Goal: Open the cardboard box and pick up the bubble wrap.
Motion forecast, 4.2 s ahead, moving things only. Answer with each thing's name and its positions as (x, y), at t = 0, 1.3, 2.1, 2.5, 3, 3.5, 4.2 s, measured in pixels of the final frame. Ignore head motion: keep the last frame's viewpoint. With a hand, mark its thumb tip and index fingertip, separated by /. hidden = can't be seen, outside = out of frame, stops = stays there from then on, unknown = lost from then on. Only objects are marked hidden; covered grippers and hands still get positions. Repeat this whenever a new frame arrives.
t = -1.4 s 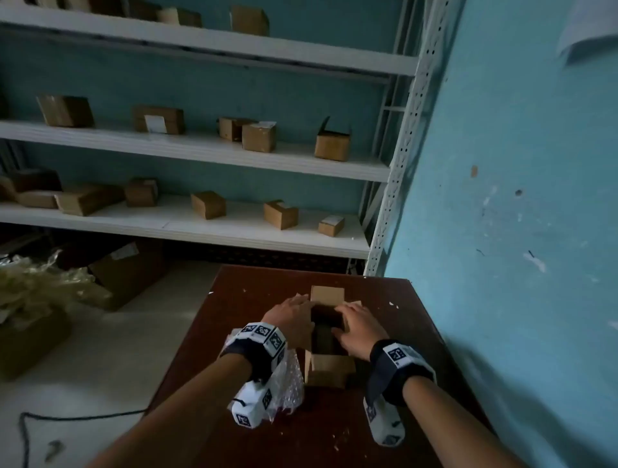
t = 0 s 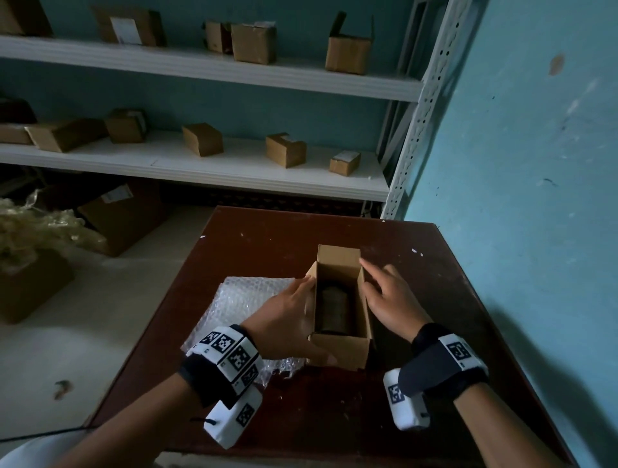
clear bubble wrap sheet: (246, 318) (246, 318) (242, 330) (235, 333) (234, 337) (211, 326) (183, 185)
left hand: (335, 359)/(327, 276) (238, 312)/(232, 284) (243, 315)/(230, 287) (237, 303)/(242, 274) (234, 302)/(244, 285) (231, 267)/(242, 261) (235, 146)/(263, 150)
right hand: (363, 278)/(359, 254) (366, 279)/(370, 250) (368, 276)/(374, 249) (367, 277)/(370, 250) (365, 277)/(370, 253) (344, 261)/(350, 235) (279, 250)/(295, 172)

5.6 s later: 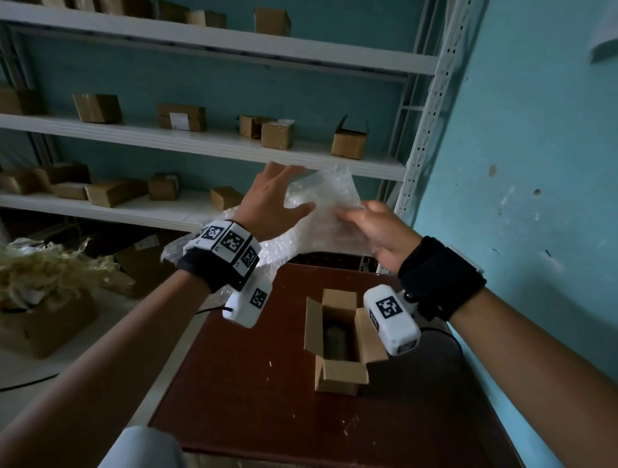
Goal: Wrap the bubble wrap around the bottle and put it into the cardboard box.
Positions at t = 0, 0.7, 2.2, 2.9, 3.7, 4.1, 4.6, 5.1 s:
clear bubble wrap sheet: (301, 224) (325, 318) (290, 323) (325, 342) (290, 322) (336, 340) (338, 341) (288, 323)
left hand: (314, 207)/(306, 171) (342, 320)/(353, 293) (347, 341)/(354, 335) (337, 332)/(333, 325) (340, 340)/(334, 338) (341, 334)/(332, 330) (344, 339)/(337, 331) (344, 342)/(339, 335)
right hand: (329, 207)/(337, 205) (356, 313)/(354, 304) (350, 337)/(345, 318) (346, 345)/(348, 331) (345, 340)/(346, 336) (343, 342)/(346, 334) (347, 340)/(346, 332) (341, 334)/(341, 334)

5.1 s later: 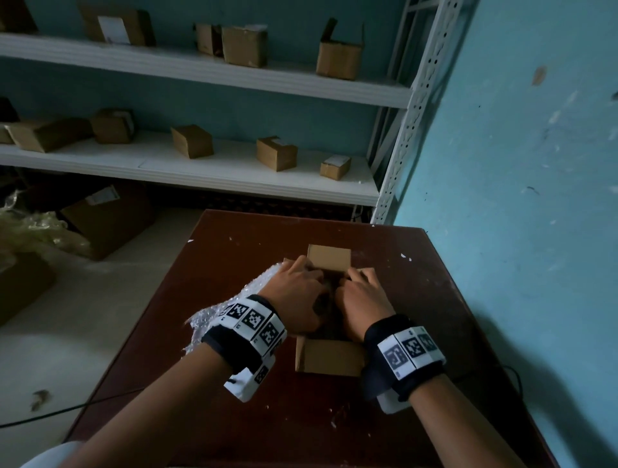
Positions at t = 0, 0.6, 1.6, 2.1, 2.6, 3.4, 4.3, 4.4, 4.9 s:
clear bubble wrap sheet: (257, 291) (258, 286) (312, 304) (309, 303) (310, 303) (312, 301) stops
left hand: (331, 313)/(325, 304) (331, 306)/(326, 293) (331, 307)/(327, 301) (331, 307)/(328, 298) (328, 311)/(322, 301) (322, 302)/(320, 294) (322, 300)/(319, 294) (323, 301)/(320, 293) (328, 303)/(323, 297)
right hand: (327, 304)/(328, 302) (329, 309)/(330, 301) (342, 310)/(338, 302) (336, 307)/(334, 294) (336, 305)/(335, 298) (330, 299)/(330, 290) (328, 306)/(322, 298) (330, 307)/(324, 299) (328, 297)/(326, 296)

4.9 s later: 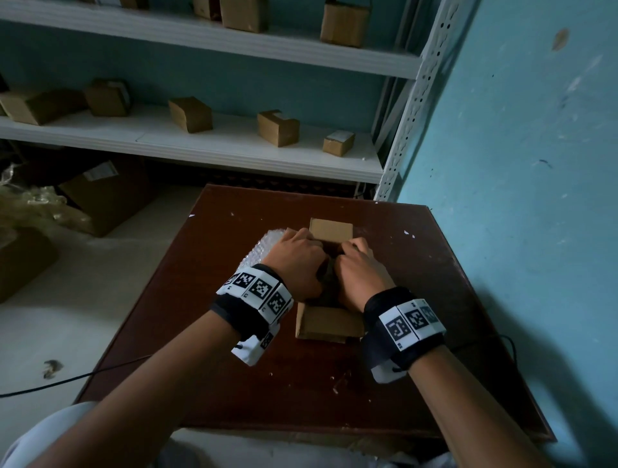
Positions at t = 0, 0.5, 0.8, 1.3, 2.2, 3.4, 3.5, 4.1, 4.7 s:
clear bubble wrap sheet: (315, 270) (317, 271) (318, 272) (322, 274) (325, 276) (302, 287) (300, 288) (301, 288) (309, 285)
left hand: (331, 276)/(326, 270) (332, 280)/(327, 270) (331, 277)/(326, 264) (320, 281)/(312, 270) (327, 276)/(317, 264) (319, 272)/(317, 248) (316, 273)/(315, 247) (315, 274)/(313, 242) (318, 272)/(316, 240)
right hand: (332, 270)/(329, 270) (335, 273)/(336, 275) (337, 271)/(336, 261) (332, 281)/(330, 274) (330, 274)/(335, 269) (308, 288)/(306, 281) (305, 289)/(304, 279) (298, 291)/(296, 262) (305, 286)/(303, 272)

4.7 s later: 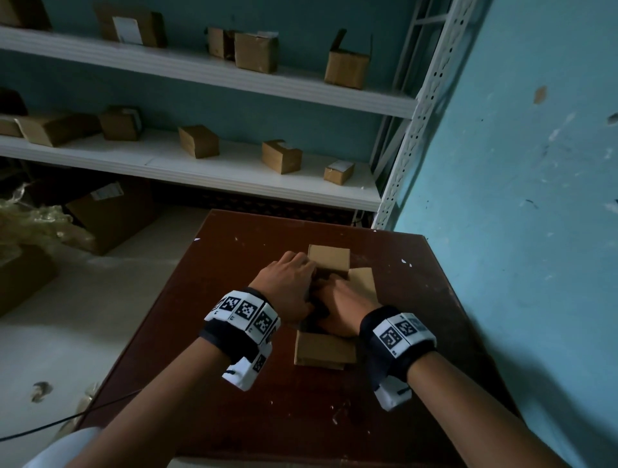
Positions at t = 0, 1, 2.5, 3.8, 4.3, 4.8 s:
clear bubble wrap sheet: (311, 313) (309, 311) (301, 302) (310, 295) (313, 295) (312, 303)
left hand: (320, 300)/(319, 269) (323, 297)/(320, 269) (319, 303)/(318, 277) (318, 309)/(309, 297) (320, 307)/(315, 297) (316, 295)/(296, 293)
right hand: (307, 314)/(305, 300) (302, 319)/(304, 300) (301, 316)/(303, 286) (317, 308)/(312, 307) (317, 307)/(311, 296) (312, 303)/(312, 304)

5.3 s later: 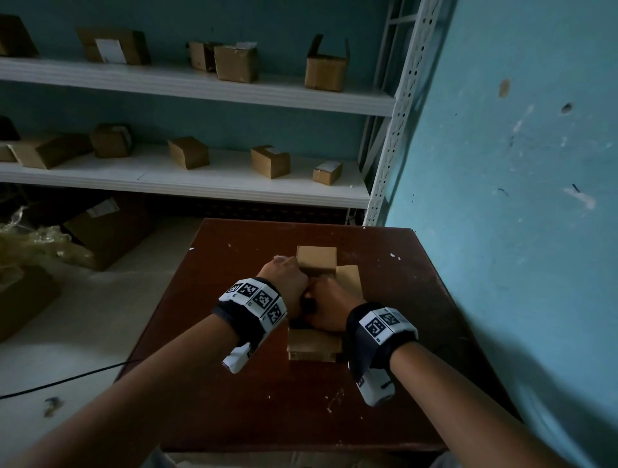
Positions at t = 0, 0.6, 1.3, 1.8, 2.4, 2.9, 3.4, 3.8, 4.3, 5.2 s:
clear bubble wrap sheet: (305, 304) (305, 304) (294, 303) (303, 304) (307, 304) (308, 303) (314, 300) (317, 301) stops
left hand: (306, 304)/(294, 293) (316, 303)/(297, 299) (292, 292)/(285, 285) (299, 304)/(289, 292) (303, 305)/(292, 297) (302, 284)/(307, 277) (299, 296)/(304, 285) (315, 298)/(308, 291) (321, 304)/(319, 291) (317, 305)/(312, 289)
right hand: (291, 316)/(300, 309) (295, 318)/(298, 303) (290, 291)/(290, 291) (296, 304)/(300, 302) (295, 309)/(299, 291) (318, 303)/(314, 293) (327, 322)/(330, 304) (325, 309)/(323, 298) (318, 316)/(311, 286) (321, 315)/(320, 301)

